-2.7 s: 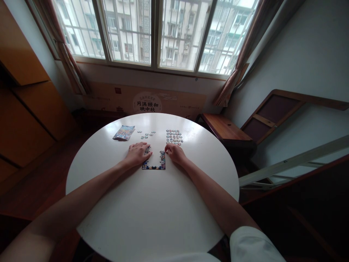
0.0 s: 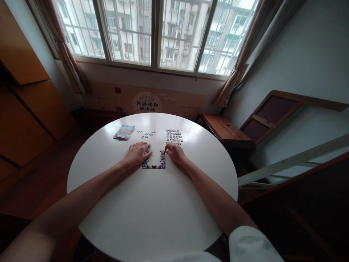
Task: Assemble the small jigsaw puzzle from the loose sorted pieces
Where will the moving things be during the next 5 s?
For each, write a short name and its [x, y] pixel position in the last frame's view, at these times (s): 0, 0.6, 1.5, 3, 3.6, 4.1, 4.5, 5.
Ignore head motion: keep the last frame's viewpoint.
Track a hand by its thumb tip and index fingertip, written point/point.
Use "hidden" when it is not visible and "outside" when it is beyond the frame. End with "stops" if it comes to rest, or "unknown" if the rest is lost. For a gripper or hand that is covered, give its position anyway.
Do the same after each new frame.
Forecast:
small jigsaw piece: [151, 134] [151, 134] hidden [171, 149] [168, 146] [164, 147] [160, 149] [157, 152]
left hand: [152, 152]/[151, 145] [152, 152]/[151, 145] [152, 151]/[151, 145] [149, 149]/[151, 145] [148, 150]/[151, 146] [151, 149]/[151, 146] [156, 152]/[156, 151] [157, 156]/[158, 152]
right hand: [168, 149]/[165, 151] [168, 149]/[165, 151] [155, 139]/[149, 130] [170, 148]/[171, 148] [165, 148]/[166, 145] [166, 146]/[165, 145] [163, 150]/[161, 150] [161, 152]/[160, 151]

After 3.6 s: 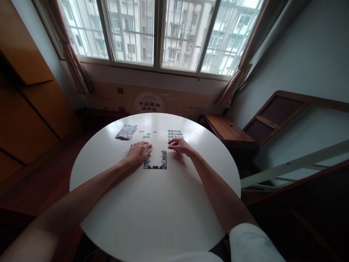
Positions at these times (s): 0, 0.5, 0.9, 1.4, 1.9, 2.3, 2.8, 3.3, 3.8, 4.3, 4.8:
small jigsaw piece: [170, 146] [166, 147] [162, 150] [159, 152] stops
left hand: [150, 150]/[153, 146] [152, 149]/[153, 146] [158, 152]/[158, 152] [159, 156]/[160, 152] [158, 156]/[158, 154] [158, 154]/[159, 153] stops
right hand: [167, 148]/[168, 146] [168, 146]/[167, 146] [165, 151]/[163, 150] [163, 152]/[161, 151] [162, 154]/[161, 153] [161, 154]/[160, 153] [161, 152]/[160, 152] [161, 154]/[161, 151] stops

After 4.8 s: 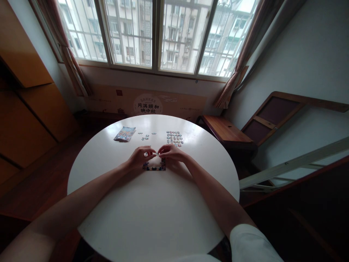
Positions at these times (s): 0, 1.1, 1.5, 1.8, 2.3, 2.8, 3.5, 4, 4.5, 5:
small jigsaw piece: [157, 154] [157, 153] [157, 153] [157, 154] [161, 146] [162, 147] [163, 149] stops
left hand: [156, 155]/[156, 154] [155, 155]/[156, 153] [156, 155]/[156, 154] [156, 156]/[156, 154] [152, 150]/[153, 146] [150, 152]/[149, 147] [157, 159]/[158, 153] [158, 168]/[164, 160] stops
right hand: [159, 157]/[158, 154] [160, 155]/[159, 152] [160, 155]/[158, 152] [160, 156]/[158, 153] [161, 147]/[163, 145] [162, 147]/[163, 147] [164, 148]/[163, 148] stops

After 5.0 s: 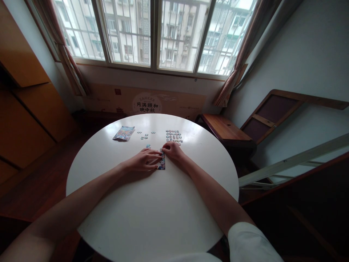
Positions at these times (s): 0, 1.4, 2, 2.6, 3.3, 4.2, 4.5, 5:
small jigsaw piece: [142, 138] [142, 138] [142, 138] [142, 138] [142, 138] [144, 140] [149, 142] [154, 144]
left hand: [157, 167]/[164, 158] [156, 156]/[158, 148] [153, 154]/[152, 149] [153, 154]/[152, 148] [153, 154]/[153, 148] [149, 147]/[146, 141] [151, 148]/[151, 144] [152, 151]/[155, 146]

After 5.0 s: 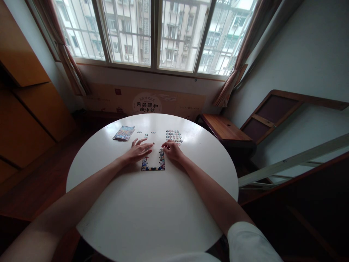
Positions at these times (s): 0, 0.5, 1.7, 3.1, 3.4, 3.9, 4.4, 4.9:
small jigsaw piece: [154, 143] [160, 147] stops
left hand: [152, 150]/[155, 146] [155, 156]/[161, 152] [156, 159]/[161, 153] [157, 163]/[163, 156] [156, 163]/[163, 156] [157, 163]/[162, 157] [157, 163]/[163, 156] [149, 148]/[144, 153]

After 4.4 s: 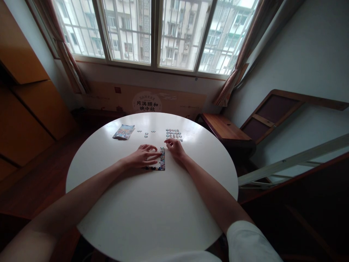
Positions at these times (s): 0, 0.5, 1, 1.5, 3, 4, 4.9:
left hand: [157, 162]/[163, 155] [149, 147]/[144, 152] [149, 149]/[144, 154] [149, 148]/[144, 154] [148, 149]/[144, 153] [150, 145]/[147, 141] [150, 136]/[147, 135]

